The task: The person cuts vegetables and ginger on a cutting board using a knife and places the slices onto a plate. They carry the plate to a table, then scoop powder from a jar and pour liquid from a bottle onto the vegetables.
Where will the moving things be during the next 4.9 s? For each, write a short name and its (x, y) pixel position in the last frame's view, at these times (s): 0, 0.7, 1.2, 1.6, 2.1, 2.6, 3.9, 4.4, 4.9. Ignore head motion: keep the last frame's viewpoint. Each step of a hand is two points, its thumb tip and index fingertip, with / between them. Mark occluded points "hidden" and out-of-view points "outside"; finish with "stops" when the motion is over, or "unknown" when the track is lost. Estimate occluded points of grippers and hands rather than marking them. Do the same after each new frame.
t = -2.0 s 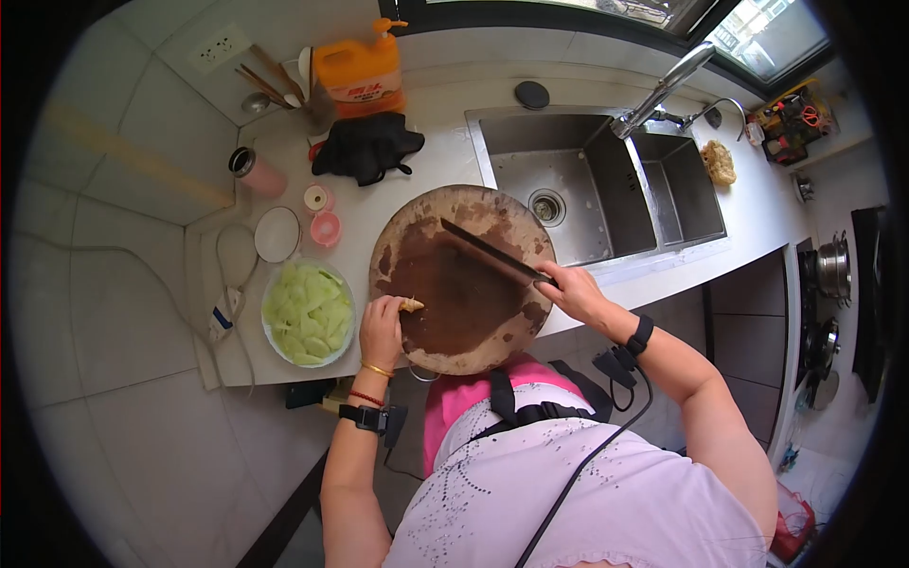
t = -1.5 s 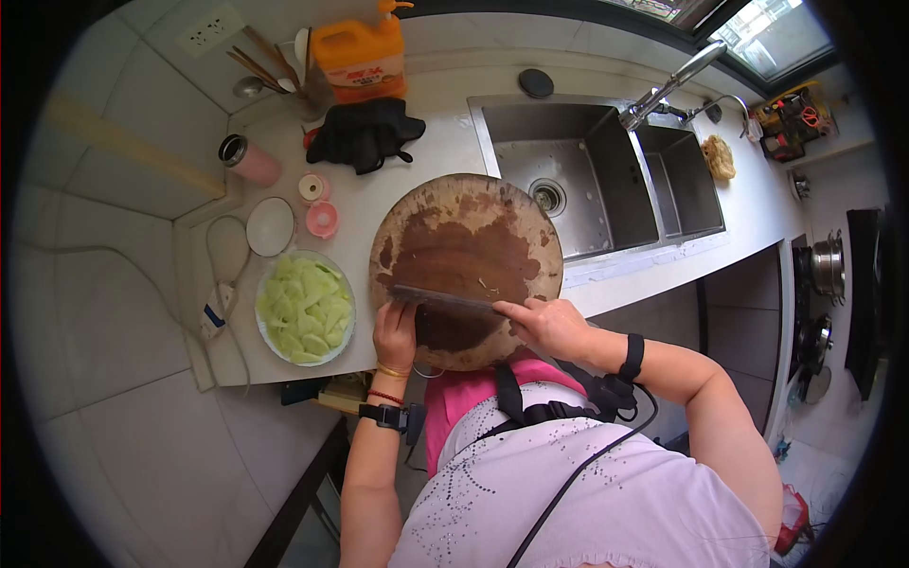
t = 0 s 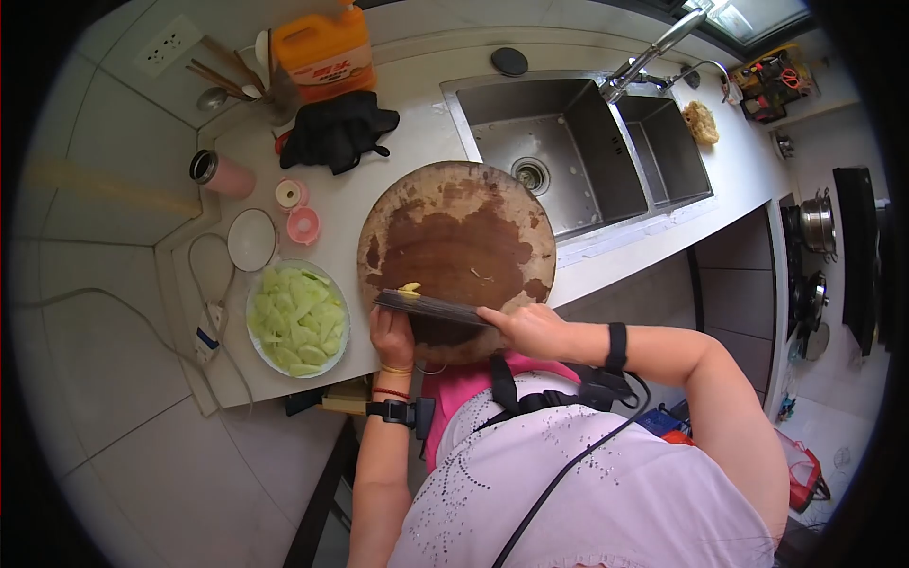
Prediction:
cleaver with dark patterned blade: (433, 308) (422, 304) (432, 312) (412, 303) (494, 313) (511, 298) (480, 298) (468, 305) (457, 303)
knob of ginger: hidden hidden hidden hidden (398, 297) (400, 256) stops
left hand: (403, 310)/(404, 296) (402, 310)/(403, 297) (400, 311)/(402, 298) (402, 309)/(402, 297) (385, 305)/(385, 300) (392, 275)/(388, 262) (420, 306)/(419, 295) stops
right hand: (505, 334)/(484, 310) (493, 330)/(474, 306) (508, 336)/(483, 312) (480, 329)/(462, 309) (565, 331)/(546, 313) (574, 329)/(552, 310) (540, 319)/(520, 302) (540, 323)/(520, 302) (530, 322)/(511, 303)

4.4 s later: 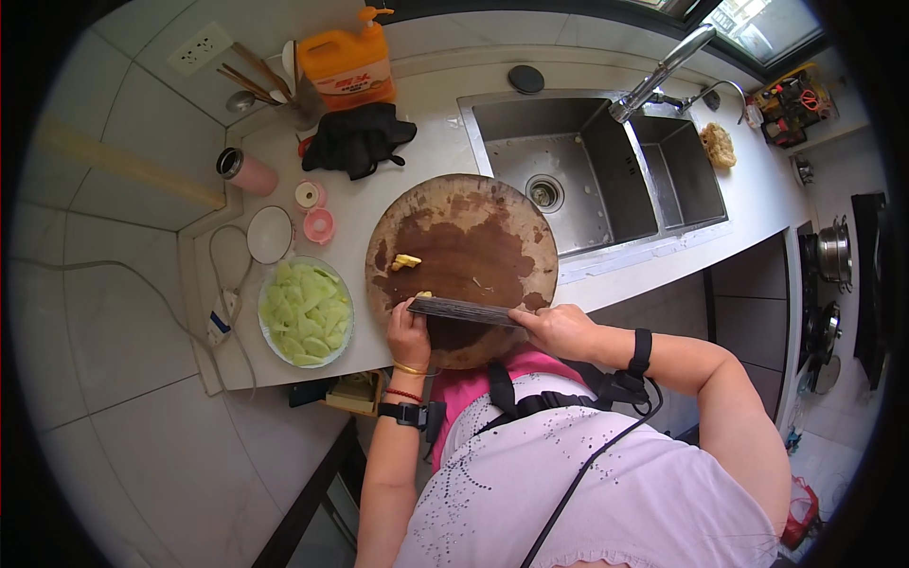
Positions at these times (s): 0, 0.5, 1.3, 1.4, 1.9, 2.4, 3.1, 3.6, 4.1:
cleaver with dark patterned blade: (464, 311) (455, 309) (447, 310) (446, 309) (448, 309) (437, 307) stops
right hand: (533, 334)/(515, 312) (524, 333)/(507, 313) (517, 331)/(496, 308) (516, 331)/(495, 308) (513, 333)/(495, 311) (505, 330)/(487, 310) (502, 325)/(481, 309) (507, 331)/(487, 313) (498, 326)/(479, 309)

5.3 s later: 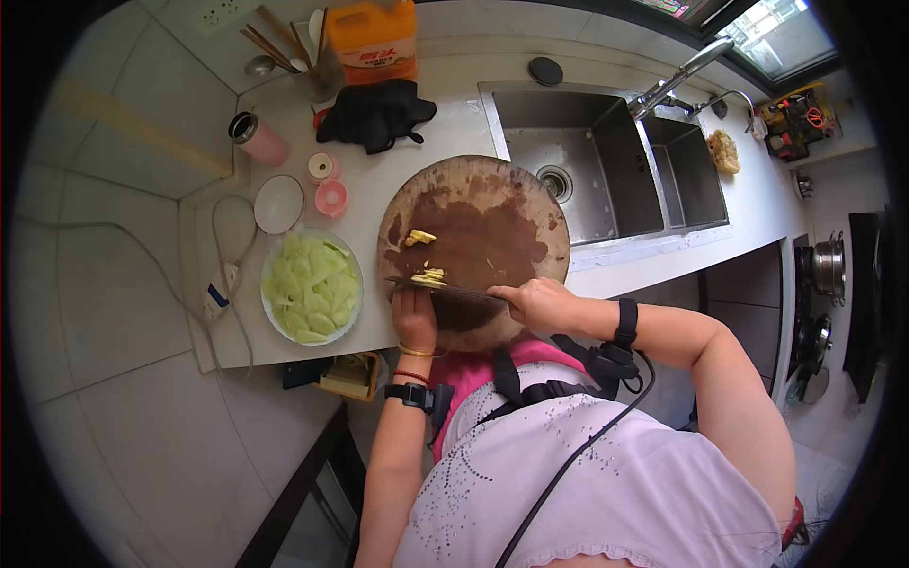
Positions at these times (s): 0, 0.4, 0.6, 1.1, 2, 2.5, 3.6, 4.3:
cleaver with dark patterned blade: (445, 288) (448, 284) (443, 283) (443, 281) (448, 284) (445, 283) (347, 301) (360, 305)
left hand: (424, 291)/(425, 286) (425, 288)/(425, 283) (425, 288)/(424, 284) (425, 289)/(424, 284) (423, 292)/(425, 284) (422, 291)/(423, 292) (294, 306)/(298, 294) (277, 307)/(276, 294)
right hand: (512, 312)/(495, 293) (509, 308)/(490, 290) (505, 308)/(487, 291) (503, 303)/(482, 287) (506, 306)/(484, 291) (501, 310)/(483, 298) (411, 292)/(375, 275) (423, 316)/(397, 281)

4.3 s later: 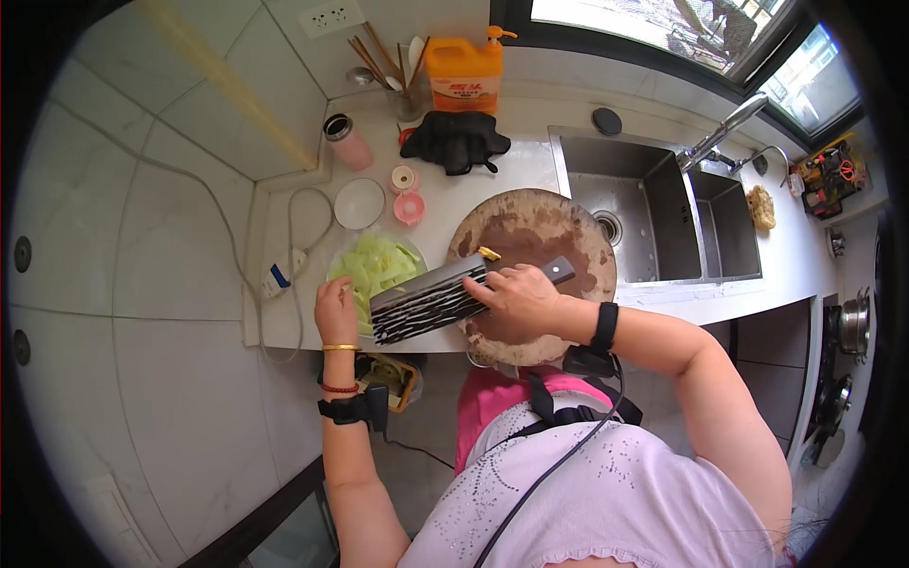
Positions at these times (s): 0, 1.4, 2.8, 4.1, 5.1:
cleaver with dark patterned blade: (432, 298) (543, 313) (468, 279) (556, 252) (535, 243)
bunch of cut ginger slices: hidden (495, 290) (362, 277) stops
left hand: (346, 293)/(347, 281) (490, 304)/(492, 283) (354, 293)/(355, 288) (351, 251)/(360, 242) (351, 321)/(355, 315)
right hand: (487, 318)/(469, 282) (561, 357)/(563, 364) (515, 320)/(514, 328) (589, 297)/(594, 276) (497, 297)/(493, 290)

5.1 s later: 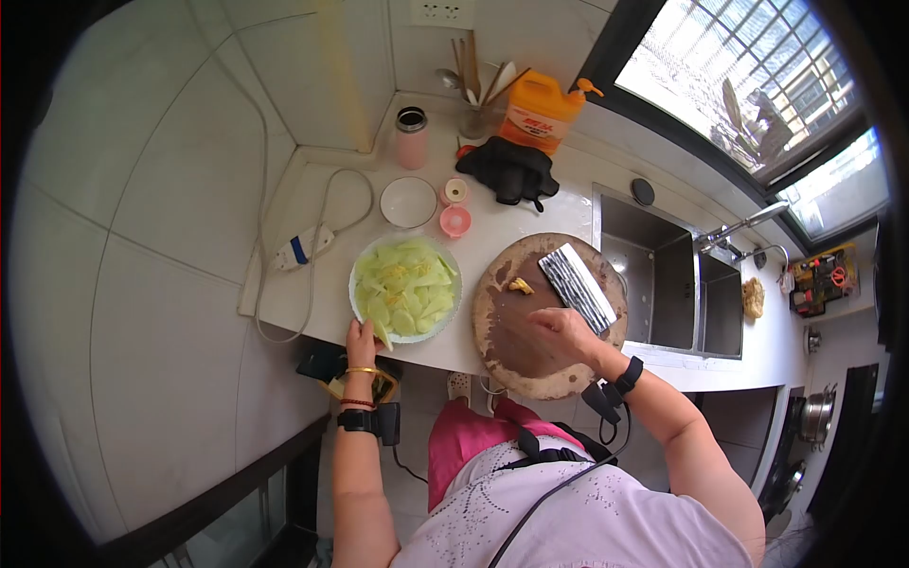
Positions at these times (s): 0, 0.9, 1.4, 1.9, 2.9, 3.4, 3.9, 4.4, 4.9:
plate of sliced green vegetables: (405, 288) (404, 286) (404, 313) (410, 466) outside outside outside outside outside
left hand: (368, 317)/(372, 313) (353, 303)/(364, 312) (360, 341)/(366, 343) (389, 498)/(385, 479) outside outside outside outside outside
right hand: (535, 328)/(531, 321) (487, 307)/(479, 298) (470, 313)/(448, 293) (435, 408)/(430, 414) outside outside outside outside outside

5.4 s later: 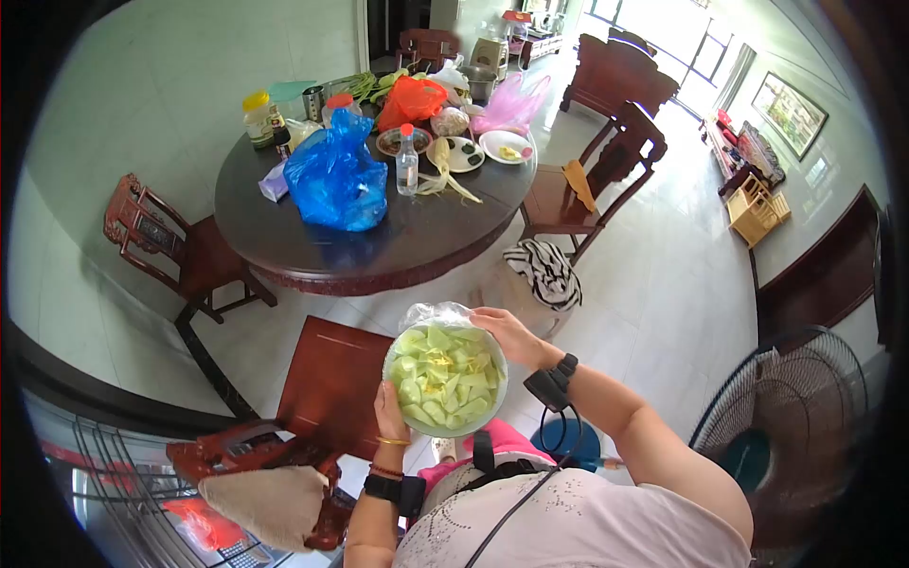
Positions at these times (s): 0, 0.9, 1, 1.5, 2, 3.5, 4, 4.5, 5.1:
plate of sliced green vegetables: (445, 376) (427, 224) (425, 218) (421, 207) (427, 202) stops
blue plastic bag: (337, 176) (337, 176) (337, 176) (337, 176) (329, 168) (300, 166) stops
clear jar of white powder with red lid: (341, 109) (341, 109) (341, 109) (341, 109) (341, 109) (343, 106) (345, 108) (354, 60) (353, 206)
left hand: (386, 380)/(400, 370) (391, 251)/(396, 254) (389, 242)/(395, 247) (385, 236)/(399, 254) (361, 212)/(365, 222) (352, 271)/(356, 274) (362, 238)/(367, 242) (345, 135)/(348, 142) (306, 242)/(322, 222)
right hand: (473, 318)/(462, 318) (428, 200)/(426, 208) (428, 193)/(426, 201) (425, 173)/(422, 177) (407, 160)/(409, 135) (341, 93)/(329, 78) (339, 95)/(333, 80) (368, 37)/(348, 21) (356, 134)/(314, 114)

